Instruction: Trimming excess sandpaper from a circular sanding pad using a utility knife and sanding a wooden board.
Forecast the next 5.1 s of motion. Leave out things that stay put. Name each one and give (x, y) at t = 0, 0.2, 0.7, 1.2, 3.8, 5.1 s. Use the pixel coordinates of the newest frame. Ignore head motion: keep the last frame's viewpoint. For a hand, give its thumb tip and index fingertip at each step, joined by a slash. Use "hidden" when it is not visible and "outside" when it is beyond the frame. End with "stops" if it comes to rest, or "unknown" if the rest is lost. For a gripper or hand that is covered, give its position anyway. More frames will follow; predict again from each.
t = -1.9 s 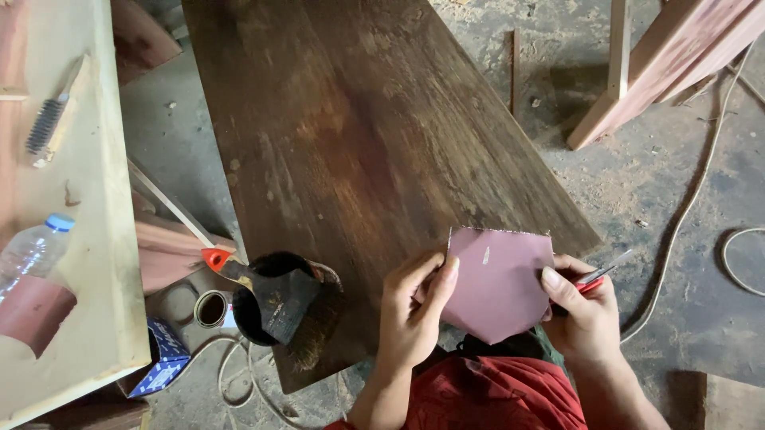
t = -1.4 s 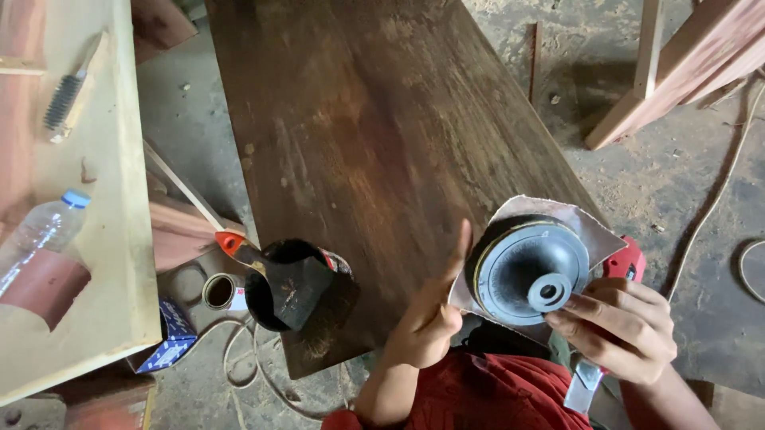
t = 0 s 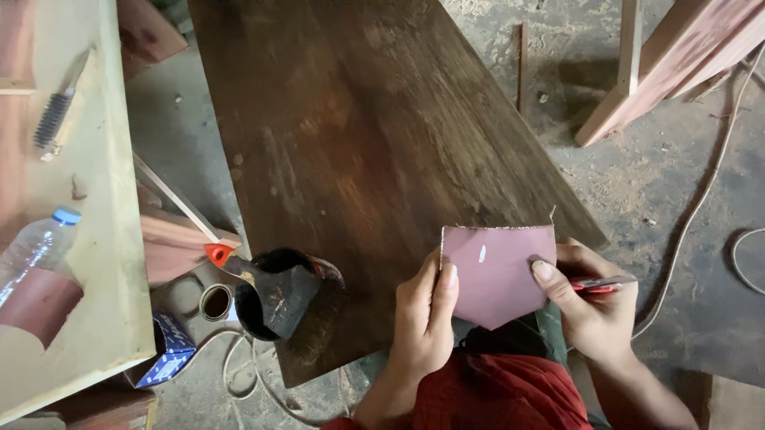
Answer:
round black sanding pad with sandpaper: (497, 272) (511, 264) (510, 293) (501, 293) hidden (565, 227)
red utility knife: (595, 285) (581, 298) (580, 315) (576, 304) hidden outside
left hand: (453, 272)/(465, 247) (463, 267)/(468, 227) (478, 328)/(478, 315) (501, 341)/(492, 329) unknown
right hand: (535, 274)/(534, 263) (520, 291)/(544, 274) (540, 325)/(543, 316) (538, 309)/(542, 299) (689, 417)/outside (563, 381)/(571, 383)

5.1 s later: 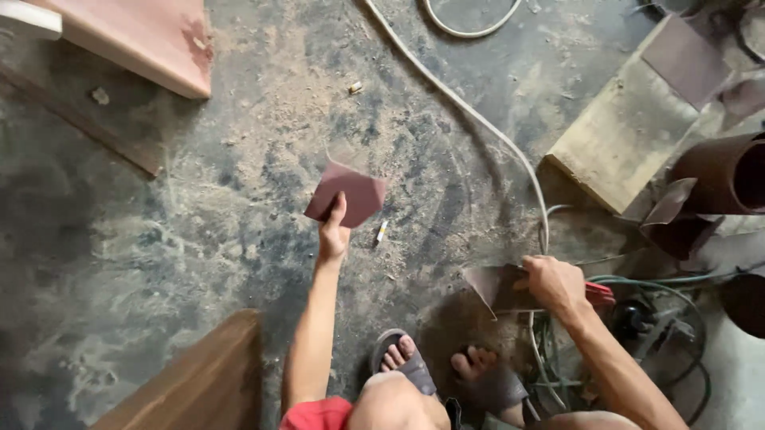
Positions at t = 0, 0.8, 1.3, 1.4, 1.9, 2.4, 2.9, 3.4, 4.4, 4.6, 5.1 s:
round black sanding pad with sandpaper: (347, 196) (376, 215) (590, 194) (597, 181) (495, 240) (373, 251) (380, 247) (381, 215) (397, 210) (394, 209) (387, 205)
red utility knife: (594, 293) (632, 233) (626, 244) (624, 248) (609, 302) (492, 273) (478, 252) (483, 255) (429, 209) (422, 204) (415, 200)
short wooden board with sandpaper patch: (633, 117) (633, 117) (648, 132) (650, 130) (603, 137) (410, 173) (401, 159) (363, 148) stops
left hand: (347, 202)/(343, 187) (383, 222)/(378, 195) (602, 187)/(585, 177) (611, 180)/(587, 177) (497, 246)/(498, 211) (366, 246)/(367, 227) (386, 245)/(378, 235) (398, 220)/(380, 202) (402, 234)/(394, 193) (398, 231)/(392, 193) (382, 227)/(387, 187)
right hand: (518, 287)/(526, 276) (611, 178)/(631, 204) (625, 212)/(625, 223) (633, 213)/(631, 215) (608, 260)/(622, 264) (464, 231)/(468, 234) (448, 225)/(453, 214) (478, 226)/(473, 215) (423, 215)/(437, 216) (422, 212)/(431, 213) (429, 204)/(418, 192)

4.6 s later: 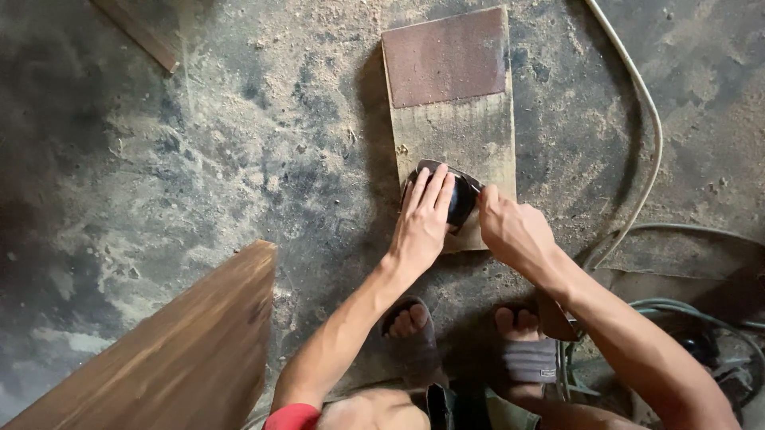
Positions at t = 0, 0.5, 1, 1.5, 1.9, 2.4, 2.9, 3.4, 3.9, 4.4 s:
round black sanding pad with sandpaper: (446, 195) (442, 191) (444, 188) (440, 191) (439, 186) (436, 185) (439, 183) (441, 177) stops
red utility knife: (482, 195) (474, 188) (480, 190) (476, 189) (478, 197) (474, 186) (471, 175) (480, 195) hidden hidden
left hand: (443, 221)/(451, 175) (427, 215)/(448, 169) (437, 210)/(446, 163) (449, 211)/(448, 164) (450, 213)/(448, 162) (461, 209)/(448, 161) (453, 212)/(452, 160) (456, 206)/(451, 151) (459, 213)/(455, 152) (443, 208)/(460, 157)
right hand: (480, 205)/(490, 207) (492, 198)/(479, 178) (493, 204)/(486, 178) (480, 198)/(485, 198) (479, 214)/(483, 212) (478, 184)/(484, 186) (483, 188)/(484, 186) (486, 213)/(492, 210) (490, 193)/(489, 188) (482, 200)/(483, 198)

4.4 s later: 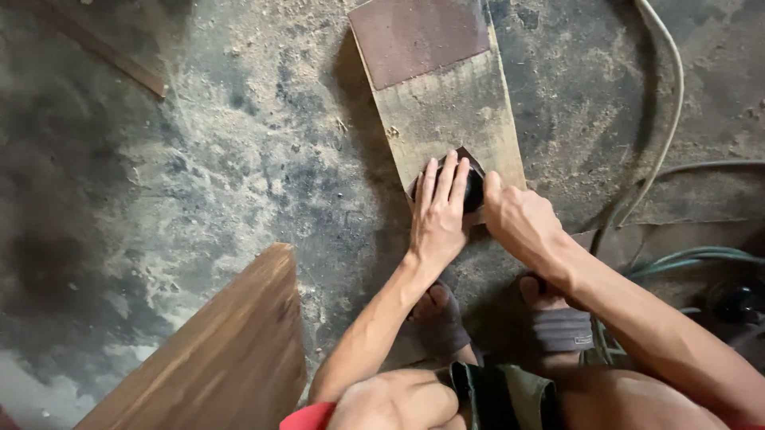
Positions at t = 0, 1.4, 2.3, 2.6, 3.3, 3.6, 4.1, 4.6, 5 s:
round black sanding pad with sandpaper: (454, 185) (448, 191) (446, 192) (442, 196) (446, 191) (439, 196) (438, 193) (435, 194) (469, 226)
red utility knife: hidden hidden (482, 198) (482, 200) (481, 203) (480, 205) (479, 200) (478, 194) (514, 227)
left hand: (456, 213)/(465, 162) (463, 211)/(446, 166) (469, 216)/(436, 168) (452, 222)/(440, 167) (453, 216)/(446, 165) (462, 218)/(446, 172) (458, 219)/(446, 172) (459, 216)/(441, 169) (481, 250)/(445, 190)
right hand: (494, 202)/(496, 199) (490, 186)/(493, 183) (498, 212)/(500, 210) (486, 196)/(487, 196) (490, 204)/(491, 203) (495, 218)/(497, 217) (479, 193)/(478, 190) (488, 209)/(492, 208) (486, 239)/(490, 222)

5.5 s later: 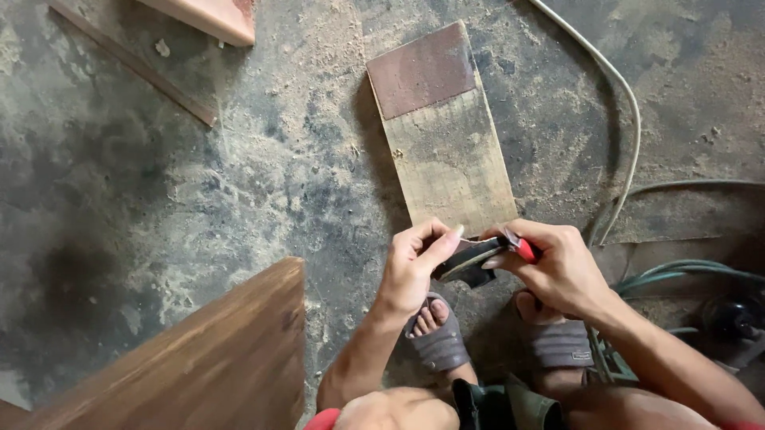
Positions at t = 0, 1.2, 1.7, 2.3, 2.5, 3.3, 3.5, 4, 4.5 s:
round black sanding pad with sandpaper: (471, 259) (485, 254) (485, 254) (452, 219) (441, 204) (450, 209) (447, 204) stops
red utility knife: (522, 248) (533, 254) (537, 254) (516, 211) (497, 202) (516, 208) (480, 191) (481, 191) hidden
left hand: (462, 233)/(461, 249) (477, 268)/(477, 232) (482, 265)/(481, 238) (462, 201)/(461, 171) (461, 196)/(442, 165) (448, 233)/(445, 186) (447, 225)/(445, 179) (451, 217)/(446, 170) (455, 219)/(444, 176)
right hand: (488, 265)/(488, 240) (507, 267)/(501, 231) (512, 263)/(501, 231) (503, 231)/(508, 206) (497, 217)/(497, 206) (500, 196)/(490, 188) (500, 198)/(492, 191) (497, 204)/(498, 200) (491, 208)/(489, 199)

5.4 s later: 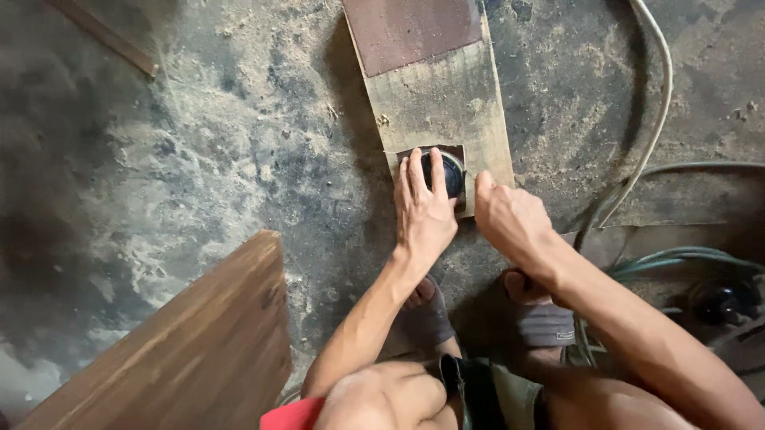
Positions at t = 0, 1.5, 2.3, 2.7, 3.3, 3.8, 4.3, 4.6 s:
round black sanding pad with sandpaper: (435, 177) (427, 191) (432, 180) (426, 175) (435, 181) (429, 186) (448, 235) (446, 244)
red utility knife: hidden (483, 209) hidden hidden hidden (476, 203) (523, 220) (522, 229)
left hand: (452, 201)/(435, 152) (441, 212)/(431, 160) (433, 196)/(436, 157) (438, 201)/(426, 152) (435, 196)/(433, 156) (464, 199)/(420, 155) (479, 258)/(445, 202) (480, 263)/(448, 213)
right hand: (487, 198)/(487, 198) (485, 213)/(492, 214) (464, 191)/(465, 189) (466, 196)/(467, 197) (471, 190)/(472, 189) (485, 217)/(490, 215) (491, 214)/(493, 217) (481, 240)/(494, 238)

